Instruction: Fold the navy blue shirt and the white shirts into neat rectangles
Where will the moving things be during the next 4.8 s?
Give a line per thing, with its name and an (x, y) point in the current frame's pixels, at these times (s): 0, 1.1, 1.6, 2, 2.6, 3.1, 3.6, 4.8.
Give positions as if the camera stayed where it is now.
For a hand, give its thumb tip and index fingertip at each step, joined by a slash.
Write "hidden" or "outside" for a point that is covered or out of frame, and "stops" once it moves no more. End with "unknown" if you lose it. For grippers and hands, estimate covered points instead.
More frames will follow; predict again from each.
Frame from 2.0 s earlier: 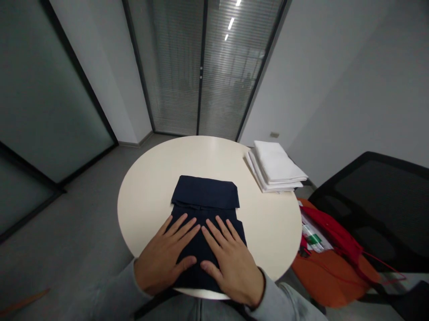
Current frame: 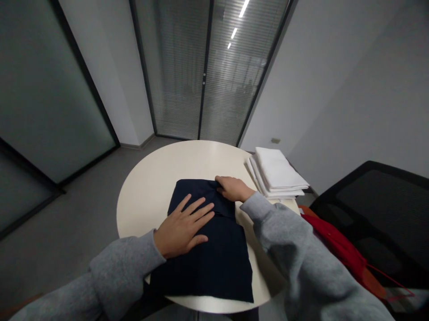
navy blue shirt: (206, 239) (204, 242) (211, 246) (207, 230) (205, 218) (207, 220) (208, 238) (201, 218)
left hand: (209, 239)/(217, 214) (151, 226)/(168, 223) (196, 246)/(198, 209) (192, 183)/(193, 168) (193, 207)/(191, 194) (187, 237)/(185, 228) (206, 213)/(211, 196) (178, 296)/(196, 266)
right hand: (220, 189)/(217, 184) (226, 271)/(217, 265) (244, 233)/(237, 224) (233, 198)/(237, 183) (219, 208)/(221, 197) (237, 230)/(232, 222) outside (219, 315)/(212, 279)

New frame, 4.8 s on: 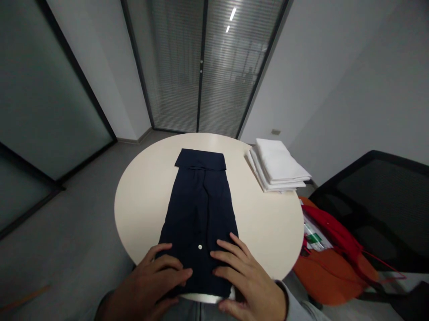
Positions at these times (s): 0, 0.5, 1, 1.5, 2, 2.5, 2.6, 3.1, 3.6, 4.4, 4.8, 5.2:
navy blue shirt: (200, 214) (200, 222) (200, 223) (199, 222) (201, 216) (201, 212) (201, 210) (202, 211) (202, 213) (204, 217) (205, 217) (208, 230)
left hand: (178, 293)/(195, 264) (175, 297)/(194, 296) (176, 295)/(189, 302) (184, 302)/(172, 307) (188, 240)/(190, 236) (188, 224)/(185, 227) (188, 218)/(184, 220) (172, 267)/(172, 242) (175, 262)/(187, 251) (173, 170)/(180, 162) (176, 148)/(179, 148) (162, 206)/(172, 206)
right hand: (219, 311)/(212, 275) outside/(217, 320) (235, 308)/(227, 315) (234, 286)/(225, 293) (224, 242)/(224, 235) (228, 268)/(232, 238) (232, 259)/(235, 233) (238, 251)/(234, 239) (241, 265)/(228, 250) (232, 178)/(221, 167) (229, 160)/(224, 158) (267, 213)/(254, 209)

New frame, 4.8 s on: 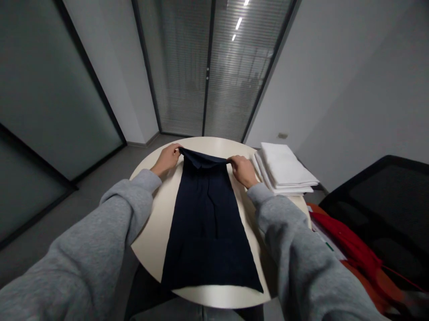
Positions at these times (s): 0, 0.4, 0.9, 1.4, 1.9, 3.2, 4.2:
navy blue shirt: (208, 219) (210, 230) (207, 240) (207, 242) (206, 241) (207, 213) (206, 232)
left hand: (181, 151)/(185, 151) (167, 205)/(176, 206) (147, 280)/(168, 276) (171, 276)/(184, 275) (161, 272)/(176, 275) (187, 297)/(204, 260) (161, 290)/(178, 283)
right hand: (233, 163)/(228, 161) (269, 216)/(256, 212) (261, 288)/(245, 279) (253, 289)/(241, 277) (251, 296)/(236, 278) outside/(223, 263) (249, 285)/(238, 278)

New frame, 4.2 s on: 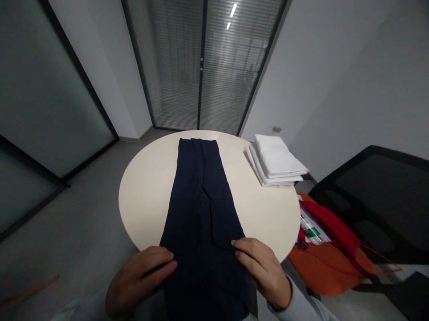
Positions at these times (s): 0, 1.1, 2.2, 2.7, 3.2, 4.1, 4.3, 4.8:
navy blue shirt: (202, 218) (202, 209) (202, 203) (201, 204) (200, 205) (201, 199) (204, 185) (232, 74)
left hand: (161, 271)/(178, 264) (175, 243)/(177, 231) (194, 290)/(196, 242) (179, 265)/(191, 247) (196, 298)/(202, 242) (167, 209)/(168, 196) (176, 177)/(173, 163) unknown
right hand: (243, 262)/(233, 257) (239, 249)/(238, 249) (220, 282)/(217, 244) (210, 298)/(208, 245) (210, 293)/(206, 250) (247, 216)/(242, 210) (248, 189)/(241, 183) (318, 33)/outside

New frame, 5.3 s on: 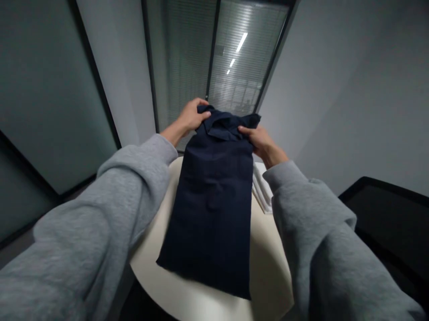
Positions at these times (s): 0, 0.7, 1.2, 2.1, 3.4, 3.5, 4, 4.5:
navy blue shirt: (214, 196) (208, 198) (207, 199) (202, 222) (206, 197) stops
left hand: (211, 114)/(210, 106) (206, 132)/(205, 126) unknown
right hand: (237, 127)/(238, 125) (227, 145)/(228, 141) (222, 166)/(228, 158) (223, 289)/(214, 255) (219, 162)/(223, 162) (219, 165)/(221, 164) (227, 169)/(223, 168) (219, 166)/(225, 167)

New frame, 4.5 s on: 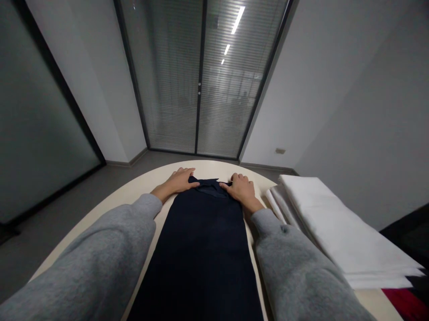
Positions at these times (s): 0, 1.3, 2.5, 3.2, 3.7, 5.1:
navy blue shirt: (203, 243) (203, 253) (202, 268) outside (199, 317) outside
left hand: (199, 184)/(197, 173) (197, 179)/(196, 177) (187, 216)/(195, 200) (161, 296)/(174, 282) (185, 257)/(189, 221) (161, 302)/(182, 245)
right hand: (220, 183)/(230, 182) (231, 189)/(226, 184) (227, 214)/(227, 204) (249, 307)/(238, 303) (232, 251)/(232, 225) (239, 301)/(235, 262)

